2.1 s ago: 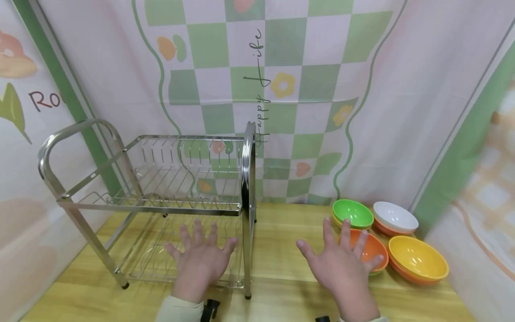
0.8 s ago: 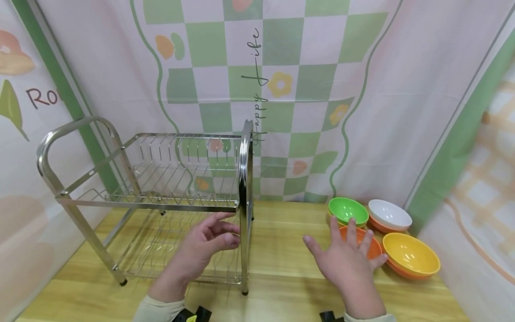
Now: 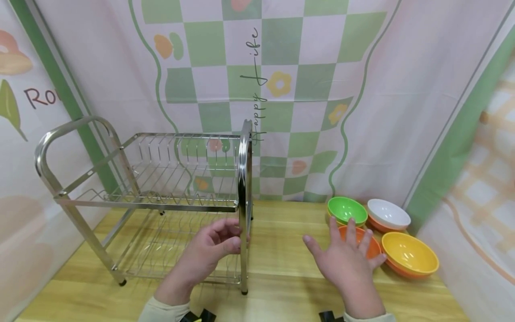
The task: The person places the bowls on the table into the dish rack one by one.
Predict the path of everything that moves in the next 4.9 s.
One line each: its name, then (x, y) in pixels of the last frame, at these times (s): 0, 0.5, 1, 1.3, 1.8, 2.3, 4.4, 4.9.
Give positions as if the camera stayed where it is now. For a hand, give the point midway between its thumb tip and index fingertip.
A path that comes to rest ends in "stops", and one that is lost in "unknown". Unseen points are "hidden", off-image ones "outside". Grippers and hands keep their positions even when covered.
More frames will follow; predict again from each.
right hand: (329, 227) (329, 227) (333, 226) (339, 221) (379, 214) (422, 226) (442, 263) (447, 261)

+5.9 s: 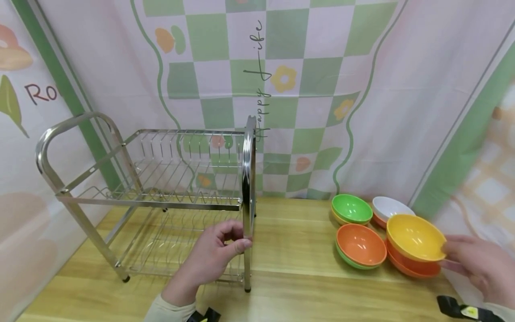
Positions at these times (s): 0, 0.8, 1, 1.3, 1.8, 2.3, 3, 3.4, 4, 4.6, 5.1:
yellow plastic bowl: (416, 238) (391, 237) (385, 238) (376, 241) (357, 248) (339, 260) (323, 273) (319, 273) (317, 275) (312, 276) (286, 294)
left hand: (259, 242) (260, 242) (260, 243) (261, 242) (257, 247) (287, 269) (303, 254) (304, 258) (305, 261) (301, 262) (276, 276)
right hand: (456, 247) (421, 234) unknown

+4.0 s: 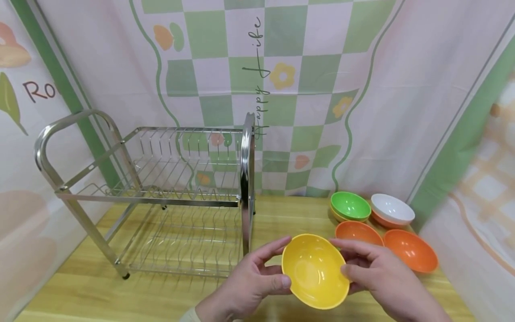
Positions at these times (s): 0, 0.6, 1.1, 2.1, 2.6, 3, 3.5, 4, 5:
yellow plastic bowl: (315, 271) (310, 272) (285, 289) (204, 270) (194, 263) (194, 253) (194, 250) (203, 229) (219, 213)
left hand: (303, 257) (299, 258) (274, 272) (197, 248) (186, 245) (185, 239) (185, 236) (197, 218) (233, 199)
right hand: (343, 254) (339, 255) (343, 243) (281, 231) (255, 238) (253, 233) stops

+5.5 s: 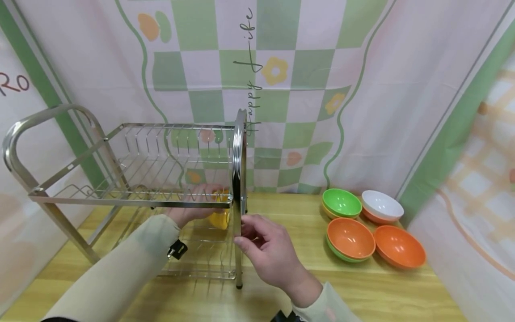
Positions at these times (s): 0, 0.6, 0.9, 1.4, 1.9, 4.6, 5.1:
left hand: (238, 202) (241, 200) (241, 200) (239, 200) (240, 200) (250, 227) (250, 227)
right hand: (243, 231) (243, 231) (243, 232) (243, 233) (244, 233) (443, 244) (429, 250)

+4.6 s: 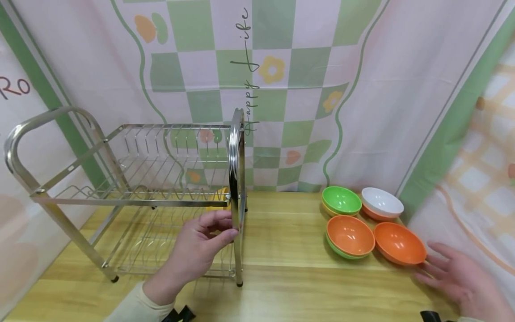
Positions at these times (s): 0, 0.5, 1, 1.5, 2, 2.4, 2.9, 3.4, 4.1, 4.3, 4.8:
orange plastic bowl: (400, 244) (400, 244) (398, 243) (398, 242) (401, 245) (405, 243) (409, 238) (390, 232) (363, 233) (354, 236) (333, 252)
left hand: (249, 225) (249, 225) (248, 226) (249, 227) (249, 227) (249, 227) (249, 228) (247, 228) (248, 248) (254, 256) (275, 266)
right hand: (442, 241) (429, 246) (422, 237) (423, 245) (426, 249) (432, 249) (437, 243) (420, 232) (393, 229) (384, 229) (362, 238)

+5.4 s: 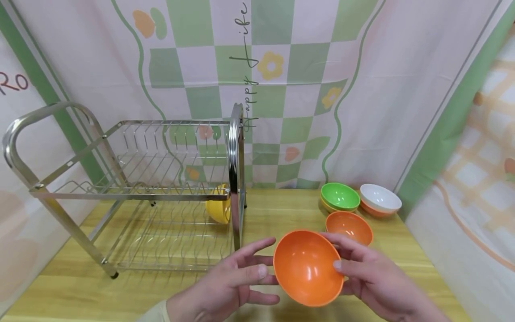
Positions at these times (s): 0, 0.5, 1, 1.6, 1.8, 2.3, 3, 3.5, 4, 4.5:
orange plastic bowl: (308, 267) (300, 274) (296, 277) (292, 281) (282, 290) (224, 291) (196, 270) (187, 251) (179, 223) (183, 211)
left hand: (283, 251) (284, 254) (286, 255) (282, 258) (275, 267) (228, 265) (198, 245) (188, 230) (180, 209) (194, 200)
right hand: (336, 251) (327, 255) (323, 257) (322, 253) (321, 244) (300, 230) (245, 216) (242, 223) stops

